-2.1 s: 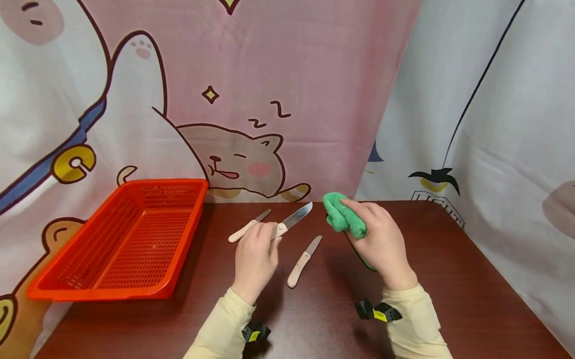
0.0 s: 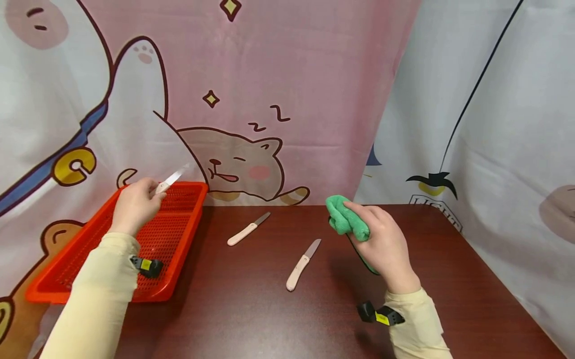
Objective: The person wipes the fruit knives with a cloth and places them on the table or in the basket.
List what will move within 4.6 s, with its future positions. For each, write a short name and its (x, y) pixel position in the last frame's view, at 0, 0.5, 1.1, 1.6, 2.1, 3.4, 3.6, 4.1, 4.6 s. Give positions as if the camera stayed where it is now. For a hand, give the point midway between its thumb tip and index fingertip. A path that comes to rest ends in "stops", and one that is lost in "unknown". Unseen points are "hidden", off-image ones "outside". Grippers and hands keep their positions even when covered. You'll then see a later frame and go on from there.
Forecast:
fruit knife with cream handle: (163, 186) (142, 192) (143, 207) (139, 219) (136, 226) (137, 242) stops
left hand: (169, 192) (147, 200) (146, 216) (141, 227) (140, 235) unknown

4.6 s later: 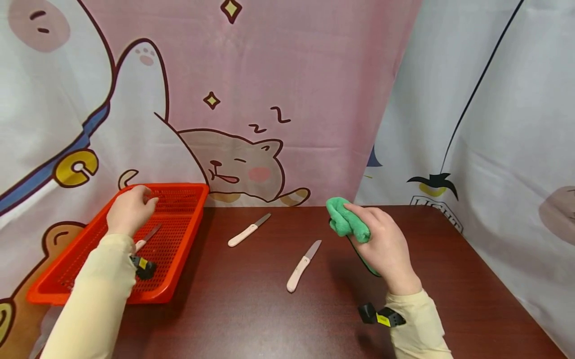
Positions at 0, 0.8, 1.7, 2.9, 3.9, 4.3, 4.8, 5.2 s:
fruit knife with cream handle: (250, 229) (250, 229) (250, 229) (253, 228) (252, 228) (255, 227) (266, 220) (272, 217)
left hand: (160, 198) (220, 192) (256, 228) (255, 235) (255, 233) (258, 236) (268, 229) (277, 225)

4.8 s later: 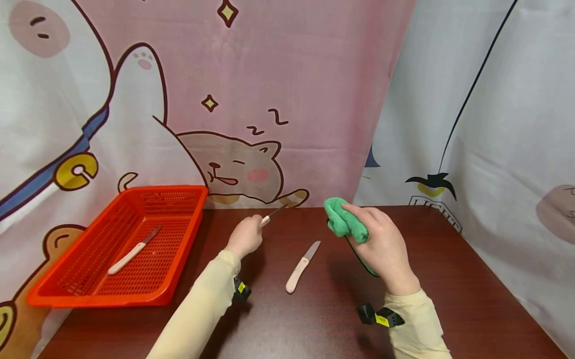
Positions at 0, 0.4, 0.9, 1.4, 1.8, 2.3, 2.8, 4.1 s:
fruit knife with cream handle: (264, 221) (270, 218) (273, 221) (275, 226) (278, 231) (282, 238) stops
green cloth: (345, 220) (343, 220) (342, 217) (319, 228) (305, 236) (301, 240) (302, 241) (332, 220)
left hand: (267, 230) (275, 226) (282, 228) (285, 235) (289, 239) (293, 247) stops
right hand: (352, 220) (351, 220) (350, 218) (332, 228) (317, 235) (312, 238) (313, 238) (346, 219)

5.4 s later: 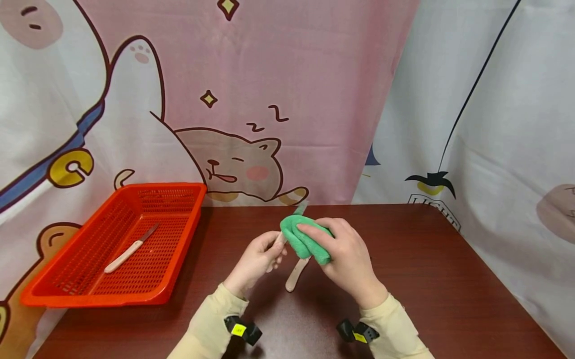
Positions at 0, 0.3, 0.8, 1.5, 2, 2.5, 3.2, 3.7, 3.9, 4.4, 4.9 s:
green cloth: (305, 238) (303, 240) (306, 240) (321, 228) (328, 224) (337, 218) (320, 228) (303, 241) (302, 241) (303, 241) (311, 235)
left hand: (293, 244) (293, 249) (295, 250) (302, 251) (303, 252) (300, 250) (297, 245) (294, 245) (294, 246) (295, 250) (300, 247)
right hand: (316, 236) (314, 238) (315, 237) (333, 227) (340, 223) (351, 218) (332, 228) (314, 239) (312, 240) (315, 239) (323, 234)

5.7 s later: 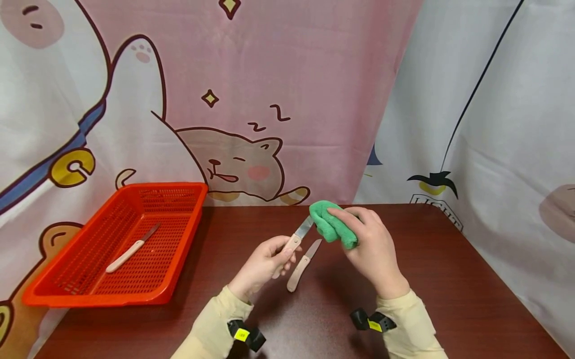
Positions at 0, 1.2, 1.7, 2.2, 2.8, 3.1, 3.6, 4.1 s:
fruit knife with cream handle: (293, 242) (282, 233) (278, 231) (280, 233) stops
green cloth: (333, 223) (345, 217) (335, 221) (314, 233) (304, 241) (304, 240) (311, 235) (327, 226)
left hand: (305, 252) (291, 240) (282, 235) (281, 234) (285, 234) stops
right hand: (347, 223) (355, 218) (347, 222) (326, 232) (314, 239) (314, 239) (322, 235) (339, 226)

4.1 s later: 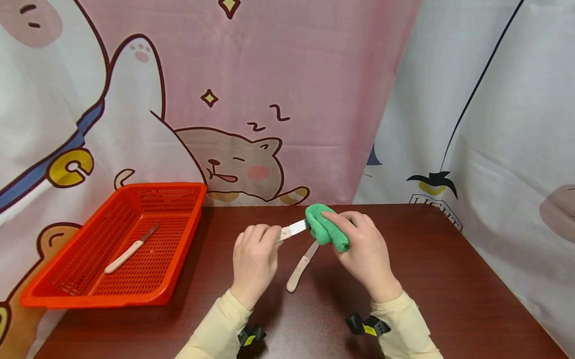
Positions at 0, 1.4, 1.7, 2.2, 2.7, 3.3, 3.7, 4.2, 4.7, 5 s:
green cloth: (327, 226) (348, 217) (336, 221) (313, 234) (304, 243) (303, 243) (304, 243) (309, 239) (321, 231) (327, 227)
right hand: (339, 226) (355, 218) (345, 222) (324, 235) (316, 241) (314, 242) (315, 241) (320, 238) (334, 231) (339, 227)

